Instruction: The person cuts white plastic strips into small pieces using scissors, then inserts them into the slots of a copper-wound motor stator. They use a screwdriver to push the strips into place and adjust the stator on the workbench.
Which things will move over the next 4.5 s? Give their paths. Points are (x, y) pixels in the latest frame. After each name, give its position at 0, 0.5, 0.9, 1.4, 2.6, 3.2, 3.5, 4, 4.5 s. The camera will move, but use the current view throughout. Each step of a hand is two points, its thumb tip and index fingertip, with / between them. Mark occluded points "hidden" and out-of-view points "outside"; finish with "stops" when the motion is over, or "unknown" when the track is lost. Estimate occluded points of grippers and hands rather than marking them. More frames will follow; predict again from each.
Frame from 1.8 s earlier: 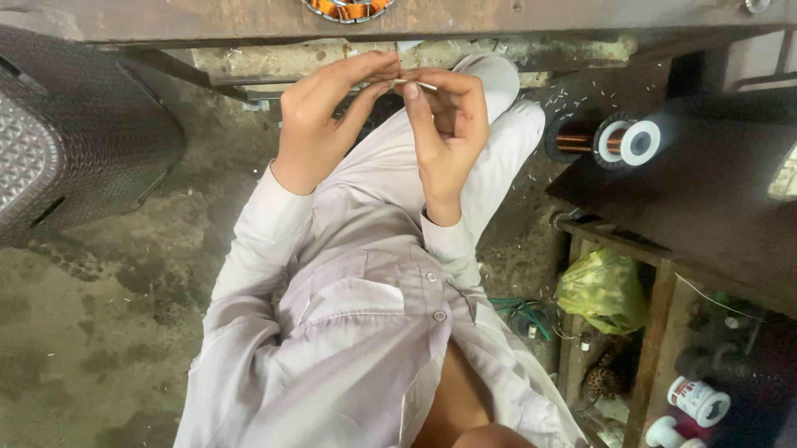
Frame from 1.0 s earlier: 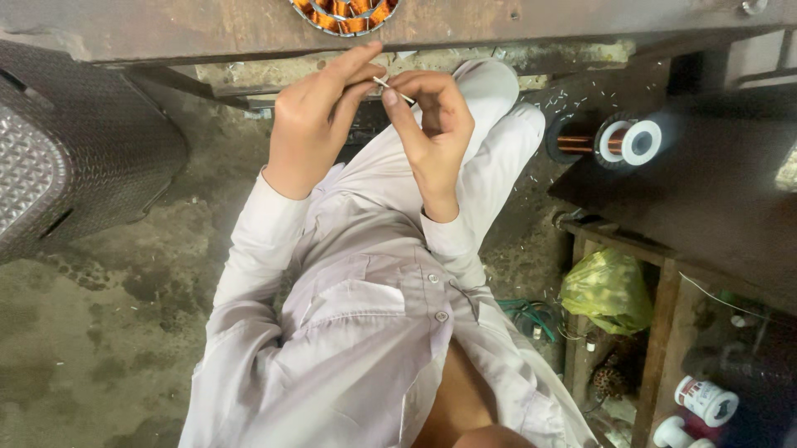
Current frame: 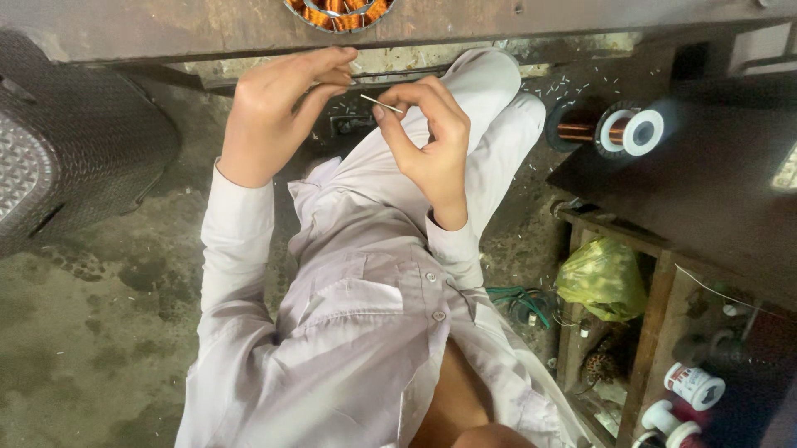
thin white plastic strip: (381, 105) (375, 97) (375, 88) (352, 77) (357, 50) (367, 50) stops
left hand: (340, 87)/(346, 52) (354, 87)/(362, 35) (358, 85)/(369, 41) (342, 75)/(331, 45) (373, 113)/(366, 105) (373, 113)/(366, 106) (372, 113)/(364, 106) stops
right hand: (379, 109)/(387, 99) (374, 103)/(383, 96) (375, 93)/(389, 94) (355, 101)/(370, 116) (353, 52)/(361, 42) (359, 41)/(367, 37) (360, 40)/(368, 38) (356, 39)/(364, 27) (355, 40)/(362, 31)

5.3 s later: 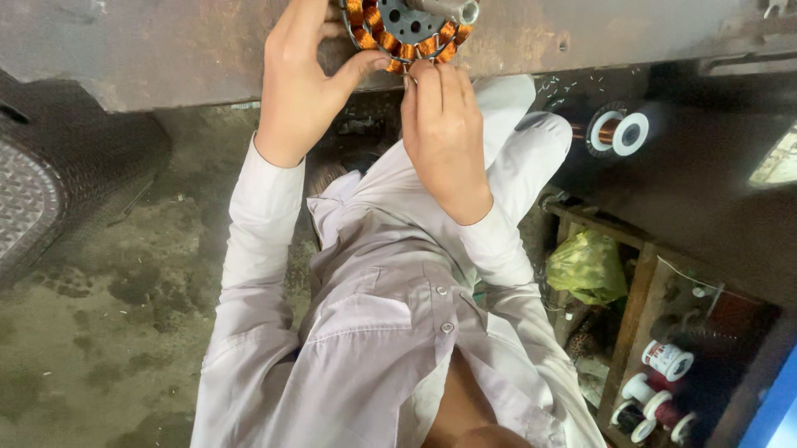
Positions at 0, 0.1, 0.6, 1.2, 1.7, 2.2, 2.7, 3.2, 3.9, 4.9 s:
copper-wound motor stator: (408, 17) (408, 17) (406, 25) (404, 42) (399, 41) (391, 50) (396, 39) (394, 35) (392, 33) (387, 34)
thin white plastic strip: (407, 80) (405, 78) (409, 86) (414, 86) (415, 75) (400, 81) (425, 90) (414, 105) (418, 98) (412, 97)
left hand: (384, 56)/outside (385, 56)/outside (382, 58)/outside (380, 53)/(348, 32) (377, 48)/(342, 6) (390, 76)/(395, 56) (381, 87)/(387, 51) (374, 85)/(388, 59) stops
right hand: (410, 85)/(414, 72) (408, 87)/(414, 74) (418, 90)/(413, 72) (413, 83)/(418, 69) (409, 74)/(417, 66) (398, 92)/(410, 72) (415, 81)/(424, 75) (413, 103)/(414, 90) (412, 96)/(415, 83) (418, 99)/(414, 75)

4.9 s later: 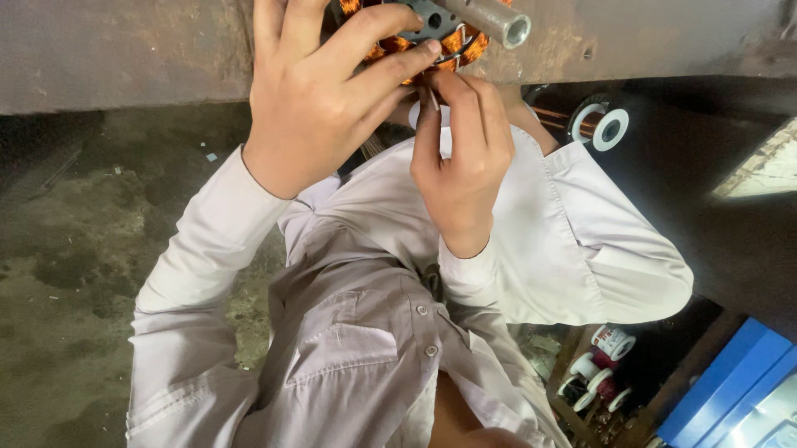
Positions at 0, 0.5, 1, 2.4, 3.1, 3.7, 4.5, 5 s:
copper-wound motor stator: (421, 22) (424, 19) (428, 23) (419, 19) (414, 21) (414, 18) outside outside
thin white plastic strip: (433, 98) (443, 89) (445, 87) hidden hidden (409, 62) (359, 62) (398, 68)
left hand: (388, 80)/(414, 50) (390, 77)/(419, 48) (391, 77)/(417, 51) (382, 71)/(409, 41) (381, 68)/(412, 35) (393, 80)/(404, 57) (365, 76)/(364, 50) (391, 67)/(401, 40)
right hand: (437, 100)/(440, 74) (447, 93)/(445, 73) (440, 83)/(442, 70) (446, 79)/(446, 71) (445, 74)/(443, 65) (504, 113)/(505, 87) (522, 19)/(526, 24) (554, 33)/(540, 32)

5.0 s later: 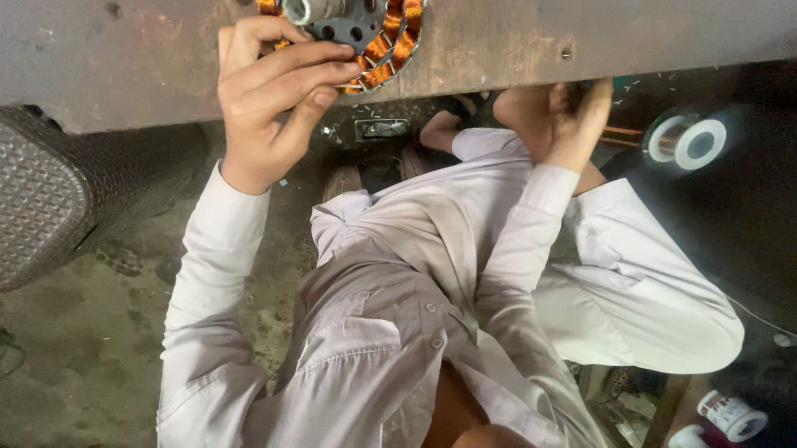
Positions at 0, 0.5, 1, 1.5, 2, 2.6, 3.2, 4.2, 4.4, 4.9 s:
copper-wound motor stator: (339, 20) (353, 53) (358, 39) (357, 39) (357, 40) (359, 32) (362, 34) (350, 17) stops
thin white plastic strip: (349, 86) (355, 85) hidden hidden hidden hidden hidden (357, 86) (362, 96) (376, 107)
teal-handled screwdriver: (619, 83) (558, 201) (448, 179) (443, 178) (439, 178) (425, 182) (364, 182) (632, 42) (614, 57) outside
left hand: (340, 85)/(350, 63) (337, 85)/(353, 66) (350, 102)/(361, 75) (351, 105)/(359, 78) (354, 102)/(359, 82) (358, 106)/(360, 78) (354, 98)/(362, 74) (347, 114)/(343, 87) (341, 122)/(339, 109) (370, 165)/(364, 151)
right hand: (592, 45)/(579, 47) (522, 206)/(573, 169) (403, 167)/(470, 155) (398, 164)/(462, 156) (395, 168)/(457, 159) (380, 165)/(443, 159) (353, 114)/(382, 133) outside outside (383, 139)/(368, 115)

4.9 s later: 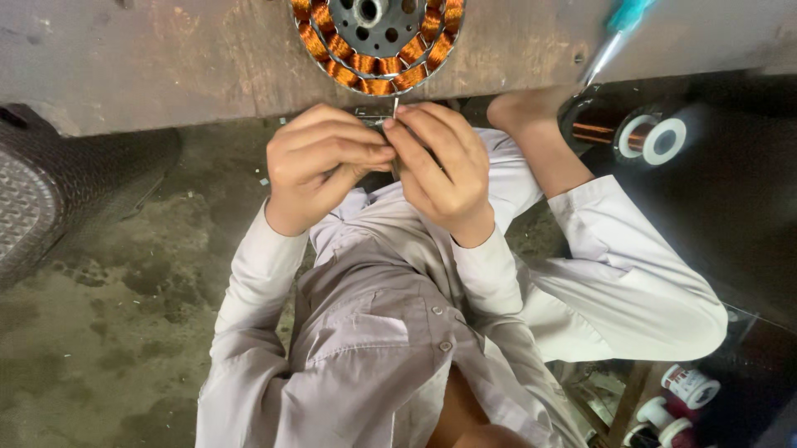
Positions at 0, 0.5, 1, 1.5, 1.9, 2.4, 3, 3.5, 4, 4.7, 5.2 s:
copper-wound motor stator: (377, 22) (377, 22) (377, 22) (377, 22) (381, 17) (386, 29) (386, 29) (388, 36) (392, 35) (400, 12) outside
thin white plastic strip: (396, 108) (404, 110) (414, 102) (408, 101) (410, 96) (429, 104) (419, 95) (432, 95) (437, 99) (433, 46) (409, 4)
left hand: (387, 165)/(384, 152) (403, 170)/(399, 158) (411, 176)/(408, 161) (415, 181)/(410, 161) (360, 37)/outside (366, 58)/(331, 8) (361, 61)/(329, 15) (363, 60)/(334, 26) (367, 59)/(338, 32) (376, 43)/outside outside
right hand: (399, 139)/(391, 117) (404, 115)/(412, 106) (416, 108)/(420, 103) (418, 113)/(412, 90) (422, 101)/(419, 89) (428, 101)/(429, 90) (426, 103)/(424, 88) (435, 100)/(433, 83) (434, 99)/(432, 85) (423, 54)/(423, 40) (401, 13)/(404, 3)

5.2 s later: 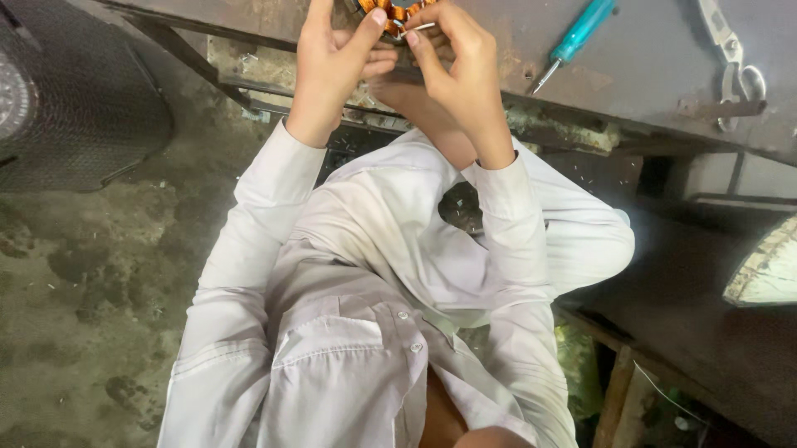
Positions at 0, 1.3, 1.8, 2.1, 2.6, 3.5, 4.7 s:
copper-wound motor stator: (396, 9) (394, 9) (397, 11) (399, 9) outside outside outside
thin white plastic strip: (420, 27) (415, 34) (416, 39) (419, 45) (419, 44) hidden (372, 3)
left hand: (377, 16)/outside (374, 17)/outside (377, 23)/outside (380, 25)/outside (382, 38)/outside (382, 34)/outside (338, 29)/outside
right hand: (412, 33)/(415, 26) (407, 33)/(408, 25) (407, 43)/(409, 33) (412, 47)/(411, 39) (411, 50)/(415, 42) (393, 47)/(407, 41) (388, 24)/outside

